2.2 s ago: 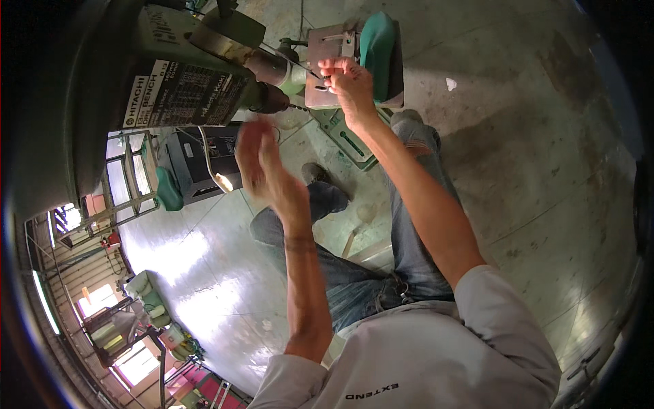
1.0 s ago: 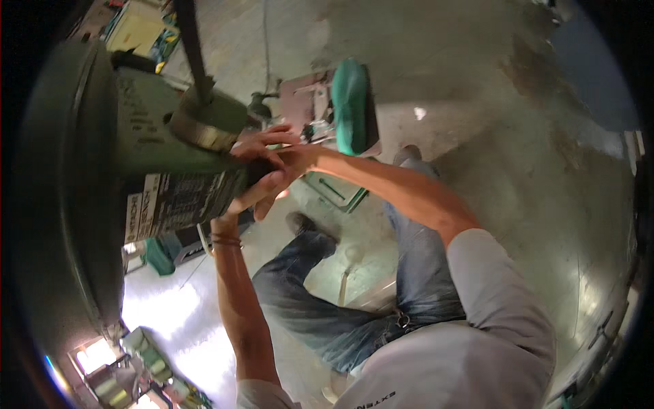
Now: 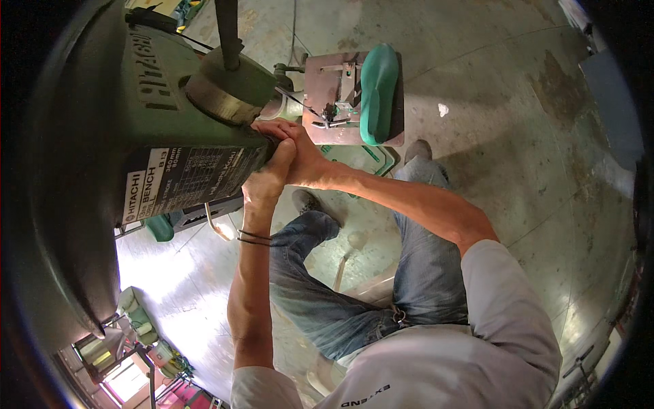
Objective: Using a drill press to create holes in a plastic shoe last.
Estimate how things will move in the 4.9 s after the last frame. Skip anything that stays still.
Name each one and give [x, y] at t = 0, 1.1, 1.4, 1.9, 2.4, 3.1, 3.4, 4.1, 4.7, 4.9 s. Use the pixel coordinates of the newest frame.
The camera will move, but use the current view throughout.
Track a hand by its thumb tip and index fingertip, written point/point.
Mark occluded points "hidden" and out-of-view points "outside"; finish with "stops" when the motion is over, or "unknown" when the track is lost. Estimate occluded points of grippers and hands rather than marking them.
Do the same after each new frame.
chuck key on a black cord: [328, 115] [325, 126] [312, 141] [301, 147] [291, 146] [298, 136] hidden hidden hidden hidden
drill chuck with bit: hidden hidden [283, 148] [284, 152] [284, 151] [293, 141] [299, 137] [311, 128] [297, 136] [293, 139]
left hand: [291, 144]/[285, 138] [285, 112]/[282, 115] [285, 124]/[279, 127] [288, 128]/[281, 129] [288, 138]/[288, 134] [296, 116]/[297, 109] [317, 130]/[309, 114] [331, 132]/[323, 116] [329, 128]/[323, 111] [303, 129]/[299, 121]
right hand: [256, 179]/[250, 135] [323, 120]/[328, 121] [316, 141]/[321, 134] [316, 139]/[313, 134] [298, 159]/[299, 141] [304, 119]/[303, 127] [314, 123]/[316, 125] [357, 115]/[351, 125] [335, 110]/[328, 120] [316, 131]/[315, 132]

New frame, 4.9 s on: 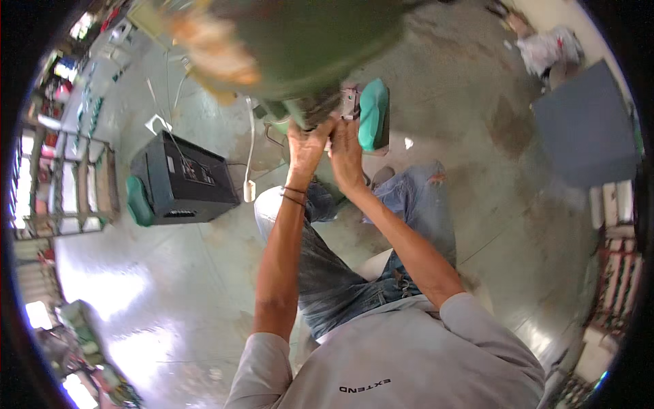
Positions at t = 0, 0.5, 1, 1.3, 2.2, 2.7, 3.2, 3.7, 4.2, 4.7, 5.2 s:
chuck key on a black cord: hidden [334, 135] [328, 123] [331, 119] hidden hidden hidden [330, 135] [338, 132] [330, 132] [329, 127]
left hand: [335, 119]/[330, 114] [307, 121]/[321, 110] [324, 117]/[317, 113] [328, 121]/[319, 114] [343, 133]/[328, 106] [358, 127]/[332, 90] [359, 128]/[336, 98] [331, 115]/[325, 112] [321, 116]/[321, 114] [326, 117]/[326, 116] [326, 114]/[330, 110]
right hand: [339, 125]/[333, 129] [337, 138]/[337, 138] [333, 124]/[331, 118] [336, 127]/[335, 120] [335, 122]/[332, 120] [350, 120]/[347, 113] [353, 116]/[348, 112] [336, 137]/[335, 130] [345, 135]/[347, 133] [335, 133]/[338, 133] [333, 132]/[337, 132]

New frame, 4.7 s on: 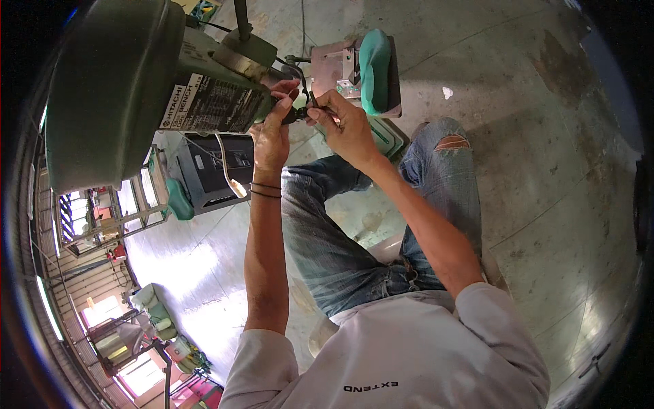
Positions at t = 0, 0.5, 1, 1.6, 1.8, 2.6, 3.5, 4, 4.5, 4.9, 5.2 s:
green plastic shoe last: [375, 71] [375, 71] [375, 71] [375, 71] [375, 71] [375, 71] [385, 71] [382, 71] [426, 129] [441, 128] [418, 140]
square metal drill press table: [346, 75] [346, 75] [346, 75] [346, 75] [346, 75] [346, 75] [346, 75] [346, 75] [346, 75] [361, 72] [345, 78]
drill chuck with bit: [290, 115] [291, 114] [292, 108] [294, 102] [289, 103] [285, 112] stops
left hand: [288, 102]/[290, 99] [288, 97]/[295, 90] [317, 106]/[313, 86] [321, 101]/[310, 77] [318, 97]/[304, 76] [323, 111]/[279, 94] [382, 200]/[371, 181] [168, 143]/[154, 134] [379, 139]/[387, 148] [396, 94]/[392, 94] [381, 179]/[379, 176]
right hand: [312, 112]/[317, 110] [304, 114]/[311, 111] [333, 96]/[334, 99] [360, 79]/[355, 74] [367, 81]/[364, 74] [371, 63]/[367, 50] [375, 66]/[403, 49] [378, 76]/[385, 63] [447, 143]/[402, 114] [464, 134]/[424, 109] [431, 141]/[400, 121]

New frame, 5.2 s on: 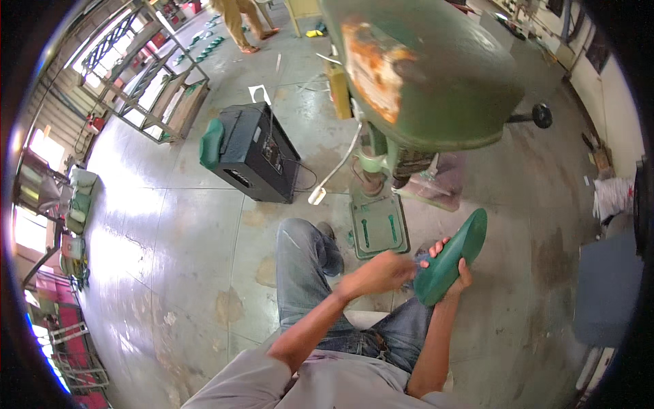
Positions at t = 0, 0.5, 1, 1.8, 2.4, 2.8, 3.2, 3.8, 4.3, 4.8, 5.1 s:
green plastic shoe last: [452, 258] [391, 267] [396, 268] [382, 275] [375, 264] [381, 245] [383, 217] stops
left hand: [415, 267]/[411, 263] [335, 73]/[326, 76] [331, 51]/[323, 58] [374, 306]/[369, 284] [374, 254]/[383, 256] [381, 213]/[386, 218] [375, 192]/[392, 196] stops
right hand: [463, 263]/[448, 239] [384, 273]/[387, 259] [388, 275]/[390, 264] [413, 262]/[386, 258] [365, 291]/[388, 265] [371, 266]/[389, 247] [383, 236]/[398, 211] stops

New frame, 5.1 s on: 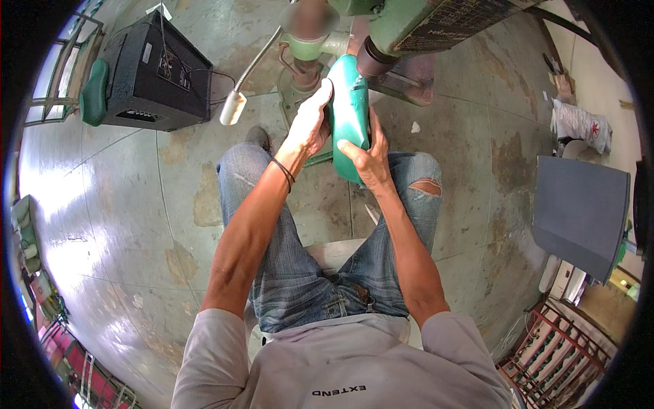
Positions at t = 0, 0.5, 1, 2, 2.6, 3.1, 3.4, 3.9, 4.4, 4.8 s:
left hand: [329, 80]/[344, 84] [347, 103]/[339, 93] [321, 80]/[347, 85] [324, 78]/[348, 85] [326, 76]/[349, 85] [323, 76]/[348, 84] [344, 96]/[346, 90] [321, 83]/[350, 89] stops
right hand: [344, 142]/[363, 104] [344, 147]/[357, 109] [350, 143]/[355, 112] [352, 144]/[359, 111] [349, 145]/[358, 112] [348, 145]/[359, 111] [348, 146]/[359, 116] [354, 145]/[352, 121] stops

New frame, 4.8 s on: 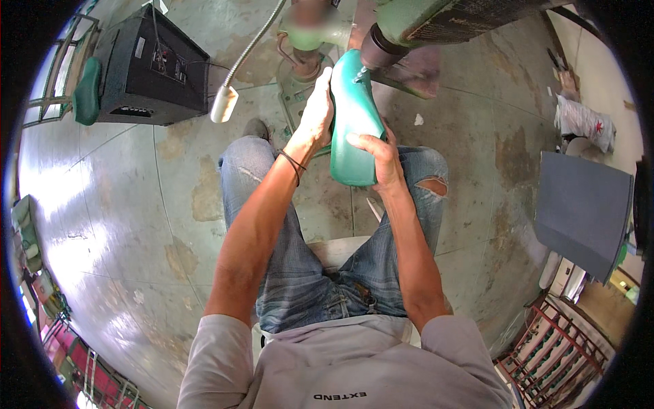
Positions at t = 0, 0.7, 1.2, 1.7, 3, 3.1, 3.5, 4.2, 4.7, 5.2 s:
green plastic shoe last: [354, 117] [354, 118] [349, 123] [349, 117] [353, 106] [352, 106] [353, 106] [350, 103] stops
left hand: [323, 71]/[355, 77] [324, 70]/[353, 76] [342, 90]/[332, 80] [333, 82]/[333, 81] [334, 74]/[342, 73] [334, 73]/[343, 72] [333, 77]/[342, 76] [332, 74]/[335, 68] [332, 72]/[333, 66] [332, 72]/[334, 63]
right hand: [355, 136]/[353, 112] [353, 136]/[355, 111] [348, 148]/[359, 112] [346, 143]/[362, 105] [348, 134]/[363, 95] [348, 133]/[365, 94] [347, 134]/[366, 95] [349, 132]/[363, 92] stops

